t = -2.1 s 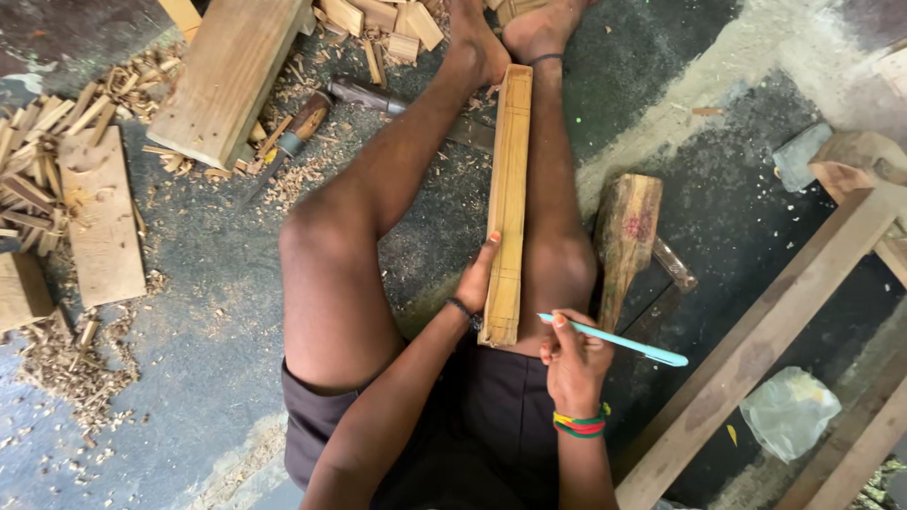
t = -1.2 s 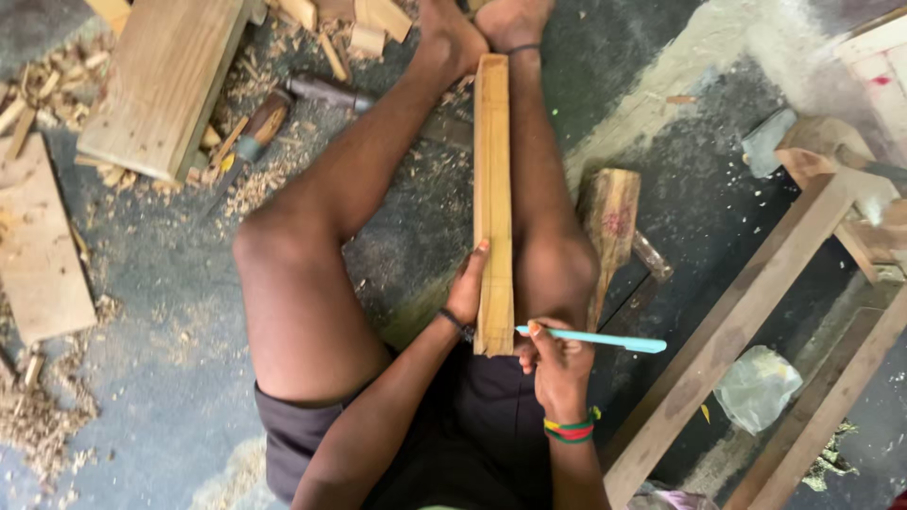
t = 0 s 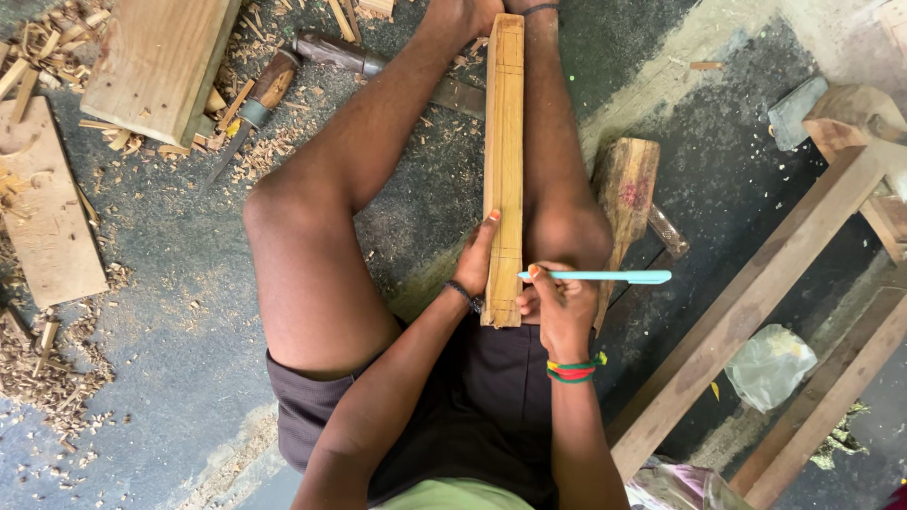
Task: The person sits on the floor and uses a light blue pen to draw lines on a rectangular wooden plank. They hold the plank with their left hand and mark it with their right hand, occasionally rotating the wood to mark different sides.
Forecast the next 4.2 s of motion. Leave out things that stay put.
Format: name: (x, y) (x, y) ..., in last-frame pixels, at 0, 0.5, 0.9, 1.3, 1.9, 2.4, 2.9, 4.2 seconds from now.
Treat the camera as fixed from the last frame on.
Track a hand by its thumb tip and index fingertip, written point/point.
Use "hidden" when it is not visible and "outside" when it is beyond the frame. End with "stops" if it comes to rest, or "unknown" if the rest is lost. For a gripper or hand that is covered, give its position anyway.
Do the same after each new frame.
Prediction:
light blue pen: (595, 276) (593, 257) (595, 265) (593, 257) (593, 267) (595, 270) stops

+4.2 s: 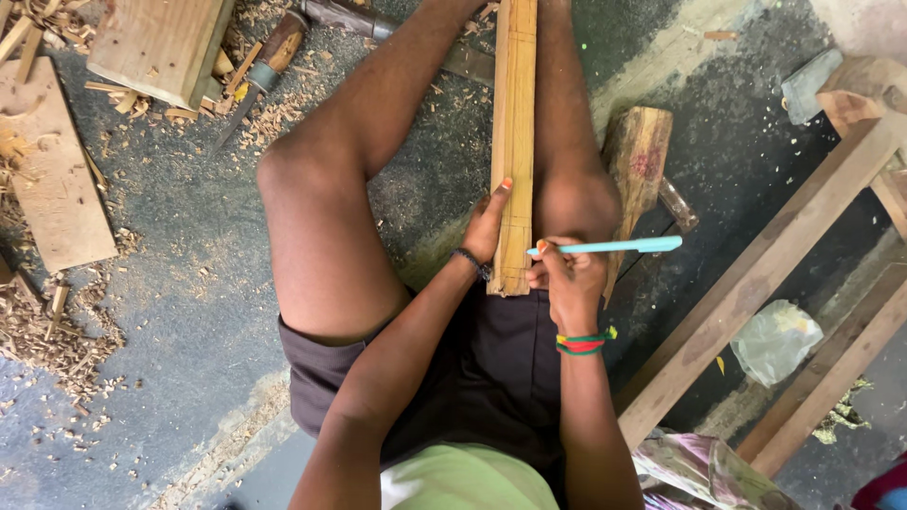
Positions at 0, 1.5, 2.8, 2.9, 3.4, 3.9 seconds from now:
rectangular wooden plank: (513, 142) (541, 177) (695, 156) (621, 172) (526, 165) (488, 169)
light blue pen: (605, 246) (690, 361) outside outside (770, 138) (629, 139)
left hand: (504, 182)/(515, 196) (530, 207)/(590, 224) (580, 241)/(560, 167) (584, 243)/(555, 182) (526, 204)/(496, 175) (494, 209)/(459, 182)
right hand: (545, 245)/(545, 240) (691, 304)/(681, 281) outside outside (749, 100)/(695, 98) (590, 90)/(585, 75)

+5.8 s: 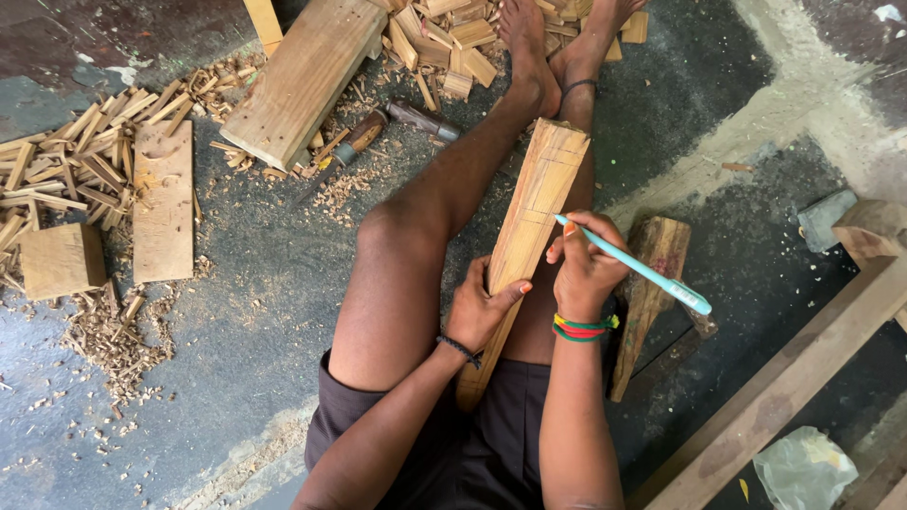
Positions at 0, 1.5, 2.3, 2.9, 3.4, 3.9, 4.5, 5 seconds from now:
light blue pen: (632, 264) (639, 247) (650, 231) (658, 214) (652, 229) (664, 216) (646, 250) (715, 295)
right hand: (571, 222)/(572, 217) (575, 205)/(578, 200) (583, 189)/(585, 182) (591, 170)/(590, 164) (584, 186)/(586, 179) (593, 173)/(594, 164) (580, 210)/(580, 205) (694, 253)/(679, 232)

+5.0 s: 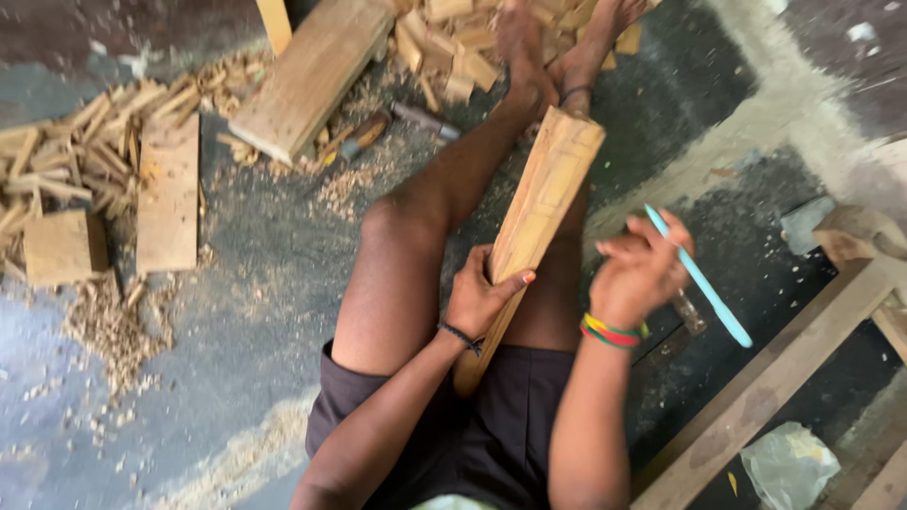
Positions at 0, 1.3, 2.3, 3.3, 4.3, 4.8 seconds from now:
rectangular wooden plank: (529, 241) (309, 240) (622, 330) (582, 279) (555, 284) (542, 264)
light blue pen: (697, 275) (800, 486) (771, 445) (624, 398) (571, 391) (668, 411)
left hand: (533, 273)/(499, 248) (329, 270)/(279, 213) (581, 308)/(640, 289) (568, 287)/(594, 272) (523, 312)/(554, 327) (503, 300)/(547, 321)
right hand: (677, 235)/(663, 217) (769, 417)/(777, 399) (768, 394)/(747, 370) (602, 354)/(562, 338) (574, 347)/(586, 328) (645, 375)/(607, 367)

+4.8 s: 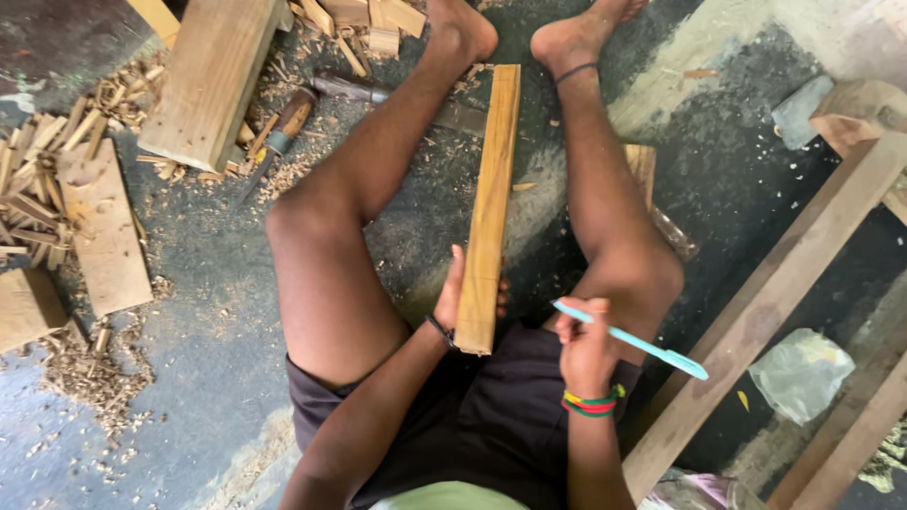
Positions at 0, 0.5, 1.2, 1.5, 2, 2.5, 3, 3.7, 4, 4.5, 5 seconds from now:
light blue pen: (629, 339) (593, 352) (584, 348) (582, 355) (587, 351) (588, 341) (586, 341) (587, 342) (583, 328) (586, 335) (582, 312)
left hand: (454, 255)/(504, 268) (478, 259)/(513, 269) (477, 259)/(511, 275) (478, 259)/(511, 272) (483, 260)/(512, 271) (484, 258)/(513, 271) (486, 259)/(513, 271) (487, 259)/(514, 270) (481, 263)/(512, 277) stops
right hand: (603, 307)/(566, 304) (545, 309)/(545, 295) (533, 324)/(529, 318) (530, 328)/(527, 318) (532, 329)/(527, 321) (530, 326)/(527, 323) (529, 327)/(525, 324) (532, 329)/(529, 327) (527, 315)/(523, 313) (527, 326)/(523, 325) (526, 302)/(524, 299)

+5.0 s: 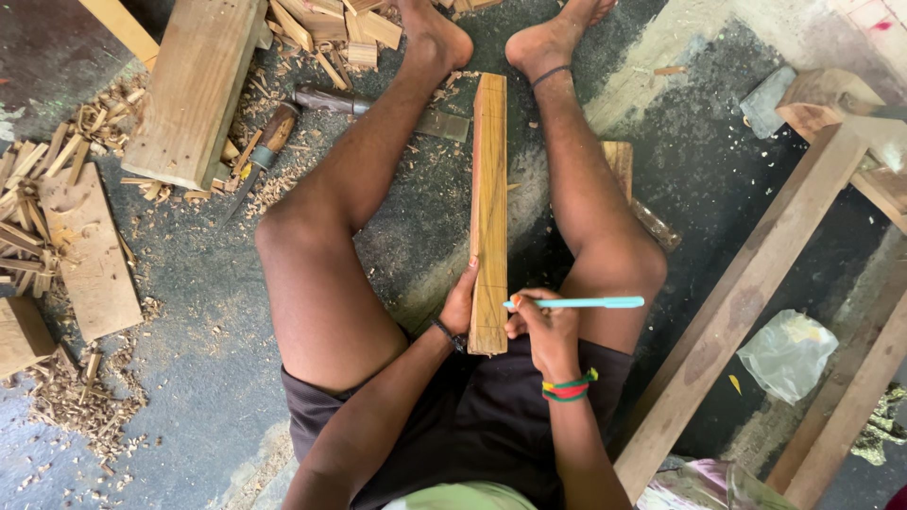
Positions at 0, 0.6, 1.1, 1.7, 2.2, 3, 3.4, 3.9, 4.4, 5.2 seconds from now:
rectangular wooden plank: (489, 214) (490, 212) (492, 212) (491, 212) (468, 303) (478, 271) (479, 257) (480, 266) (481, 262) (481, 256)
light blue pen: (574, 303) (576, 283) (576, 280) (579, 300) (639, 210) (558, 186) (558, 185) (559, 164) (560, 174) (562, 151)
left hand: (469, 259)/(507, 276) (471, 257)/(513, 274) (474, 256)/(515, 271) (470, 258)/(503, 266) (447, 346)/(481, 360) outside outside outside outside outside
right hand: (519, 297)/(516, 294) (521, 280)/(517, 281) (523, 275)/(519, 277) (530, 298)/(525, 298) (587, 191)/(584, 192) (514, 183)/(511, 186) (512, 178)/(510, 180) (514, 166)/(510, 168) (516, 175)/(513, 177) (518, 152)/(514, 153)

